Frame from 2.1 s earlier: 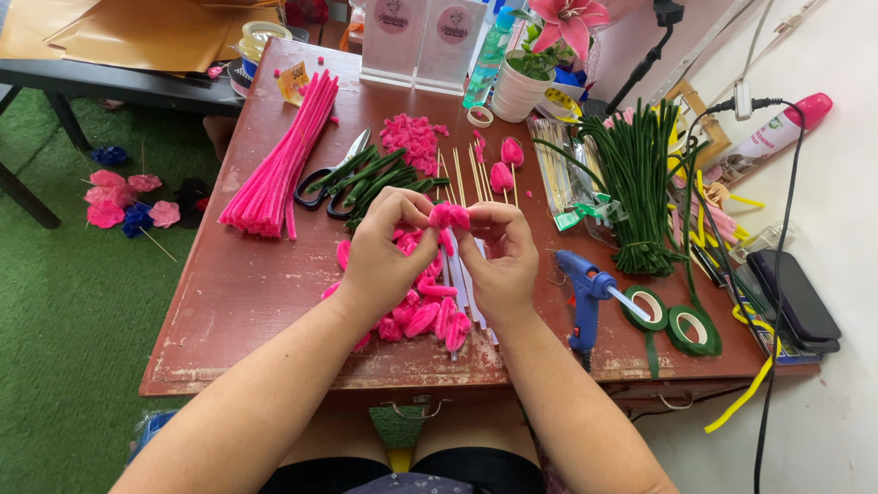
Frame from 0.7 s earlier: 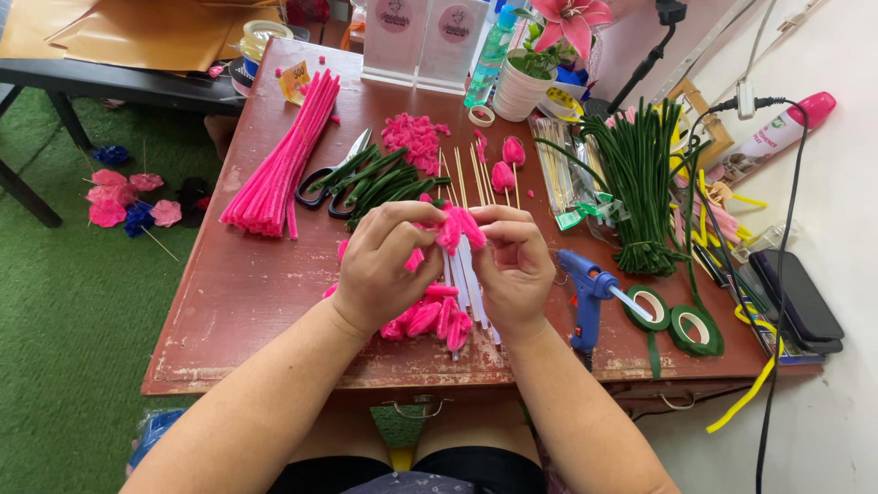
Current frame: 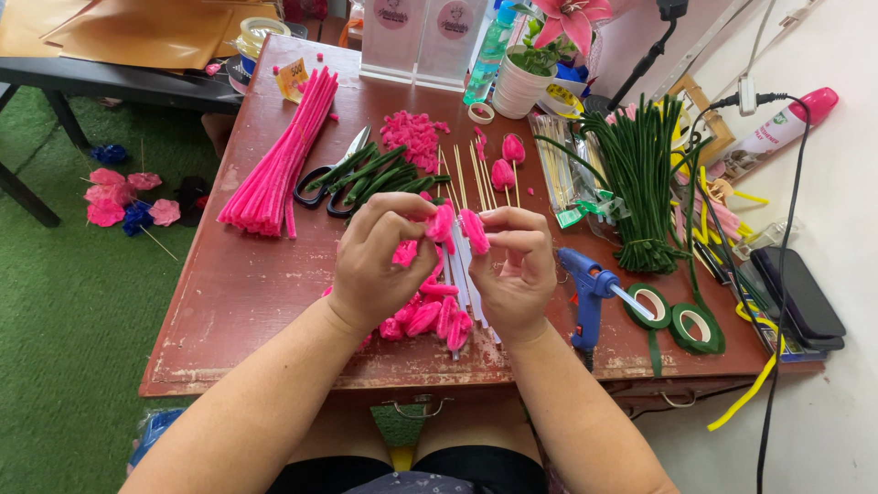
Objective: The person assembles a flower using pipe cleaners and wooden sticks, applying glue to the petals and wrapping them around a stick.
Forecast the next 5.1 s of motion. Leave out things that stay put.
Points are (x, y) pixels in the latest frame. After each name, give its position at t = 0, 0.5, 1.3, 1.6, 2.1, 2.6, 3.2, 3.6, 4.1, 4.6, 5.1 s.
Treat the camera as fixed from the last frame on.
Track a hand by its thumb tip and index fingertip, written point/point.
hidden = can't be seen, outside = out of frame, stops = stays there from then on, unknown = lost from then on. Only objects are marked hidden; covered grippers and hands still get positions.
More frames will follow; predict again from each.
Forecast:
pink pipe-cleaner flower bud: (457, 226) (458, 230) (459, 231) (459, 232) (459, 208) (454, 202) (456, 205) (455, 206) (454, 206) (453, 208) (442, 212)
left hand: (427, 226)/(423, 239) (428, 233)/(427, 246) (432, 233)/(435, 246) (432, 233)/(435, 246) (437, 217)/(436, 217) (441, 218)/(438, 183) (445, 224)/(444, 186) (445, 224)/(445, 189) (448, 224)/(446, 190) (450, 228)/(447, 197) (454, 234)/(441, 194)
right hand: (469, 239)/(486, 238) (469, 241)/(482, 239) (463, 244)/(477, 241) (464, 245)/(478, 242) (472, 222)/(480, 208) (462, 222)/(474, 200) (463, 225)/(478, 192) (460, 227)/(477, 189) (458, 229)/(474, 190) (457, 232)/(472, 193) (455, 236)/(476, 203)

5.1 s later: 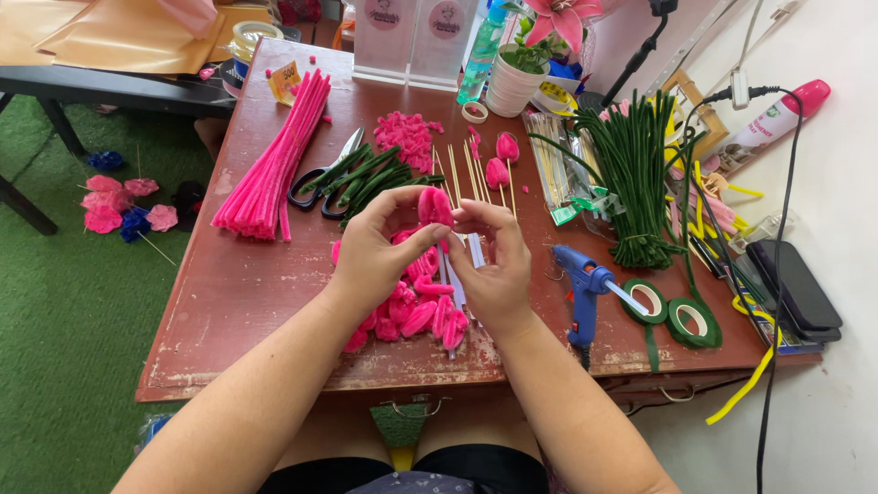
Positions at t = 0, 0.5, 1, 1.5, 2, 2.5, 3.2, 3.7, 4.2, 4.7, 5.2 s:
pink pipe-cleaner flower bud: (435, 209) (438, 206) (429, 203) (425, 223) (427, 212) (435, 214) (439, 222) (429, 205) (445, 200) (449, 205) (453, 225)
left hand: (447, 230)/(433, 191) (445, 228)/(436, 191) (435, 217)/(429, 164) (411, 231)/(449, 205) (421, 223)/(440, 193) (433, 229)/(449, 191) (440, 239)/(453, 200) (438, 223)/(424, 194) (436, 217)/(431, 190) (434, 223)/(432, 199) (438, 225)/(447, 218)
right hand: (448, 232)/(468, 199) (449, 227)/(461, 213) (459, 229)/(474, 214) (484, 231)/(496, 214) (483, 235)/(496, 221) (461, 238)/(473, 224) (459, 237)/(464, 228) (432, 236)/(448, 216) (452, 227)/(460, 204) (448, 225)/(456, 206) (461, 227)/(470, 214)

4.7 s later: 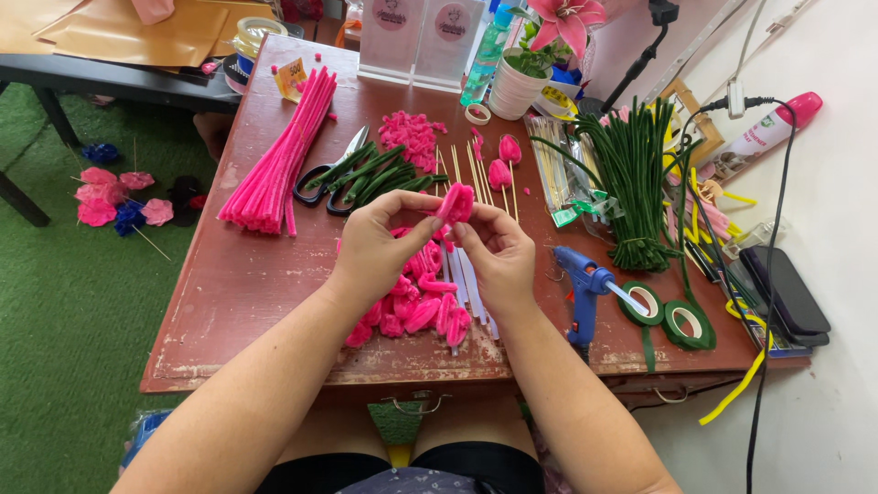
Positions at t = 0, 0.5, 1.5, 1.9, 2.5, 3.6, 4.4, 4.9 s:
pink pipe-cleaner flower bud: (456, 204) (462, 223) (454, 219) (456, 218) (456, 214) stops
left hand: (441, 221)/(440, 198) (448, 222)/(457, 216) (439, 227)/(449, 209) (443, 231)/(448, 211) (445, 231)/(447, 208) (448, 230)/(454, 188) (448, 228)/(450, 188) (445, 226)/(440, 189)

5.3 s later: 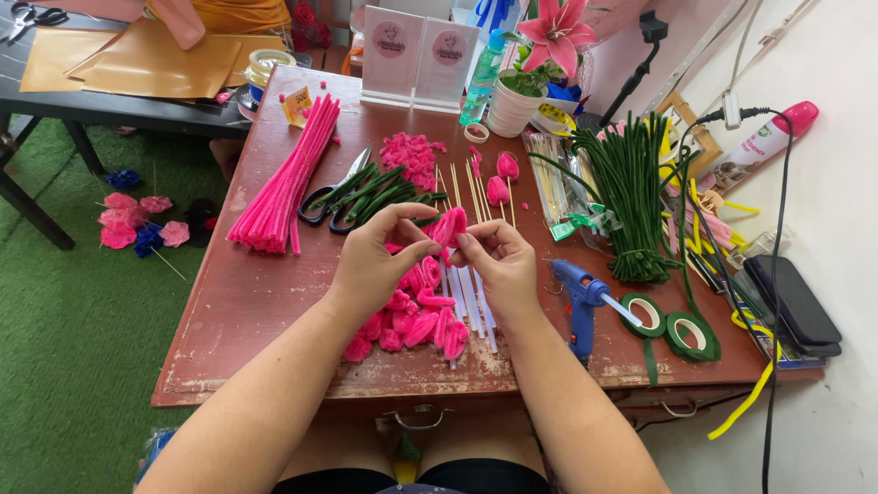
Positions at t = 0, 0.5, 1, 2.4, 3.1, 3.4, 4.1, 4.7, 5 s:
pink pipe-cleaner flower bud: (450, 226) (454, 225) (448, 226) (448, 241) (443, 241) (442, 244) (445, 240) (451, 226) (448, 220)
left hand: (439, 246)/(434, 211) (444, 241)/(440, 213) (441, 240)/(441, 217) (434, 235)/(440, 222) (430, 235)/(442, 224) (430, 237)/(443, 227) (432, 239)/(445, 226) (440, 243)/(437, 217) (437, 238)/(436, 215)
right hand: (461, 235)/(463, 233) (466, 230)/(470, 230) (453, 237)/(461, 219) (455, 243)/(463, 239) (451, 247)/(457, 220) (449, 248)/(454, 221) (444, 253)/(457, 218) (460, 236)/(468, 239) (459, 238)/(464, 239)

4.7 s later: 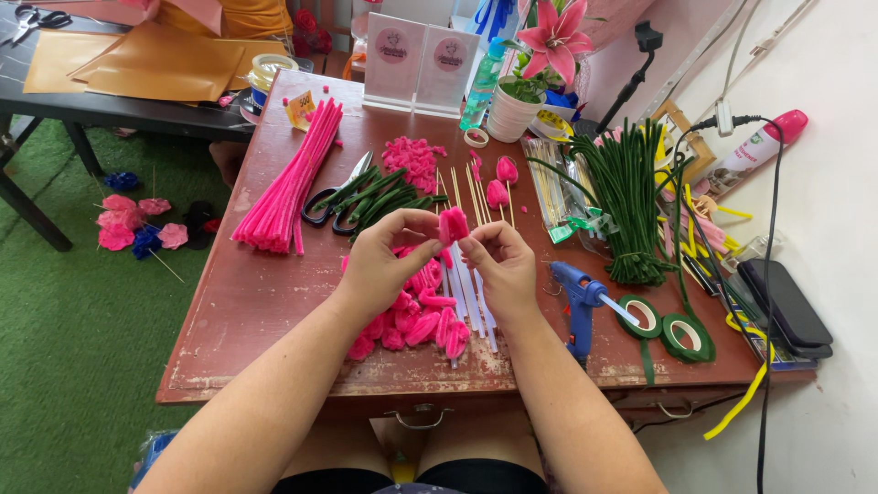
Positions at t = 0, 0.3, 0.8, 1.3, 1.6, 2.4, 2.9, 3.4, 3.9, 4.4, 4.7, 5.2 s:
left hand: (443, 243)/(440, 218) (440, 238)/(438, 216) (431, 232)/(427, 211) (435, 234)/(431, 198) (442, 235)/(440, 202) (439, 238)/(437, 203) (440, 238)/(440, 208) (443, 241)/(444, 214) stops
right hand: (462, 237)/(470, 239) (461, 238)/(465, 240) (453, 243)/(458, 240) (448, 247)/(462, 209) stops

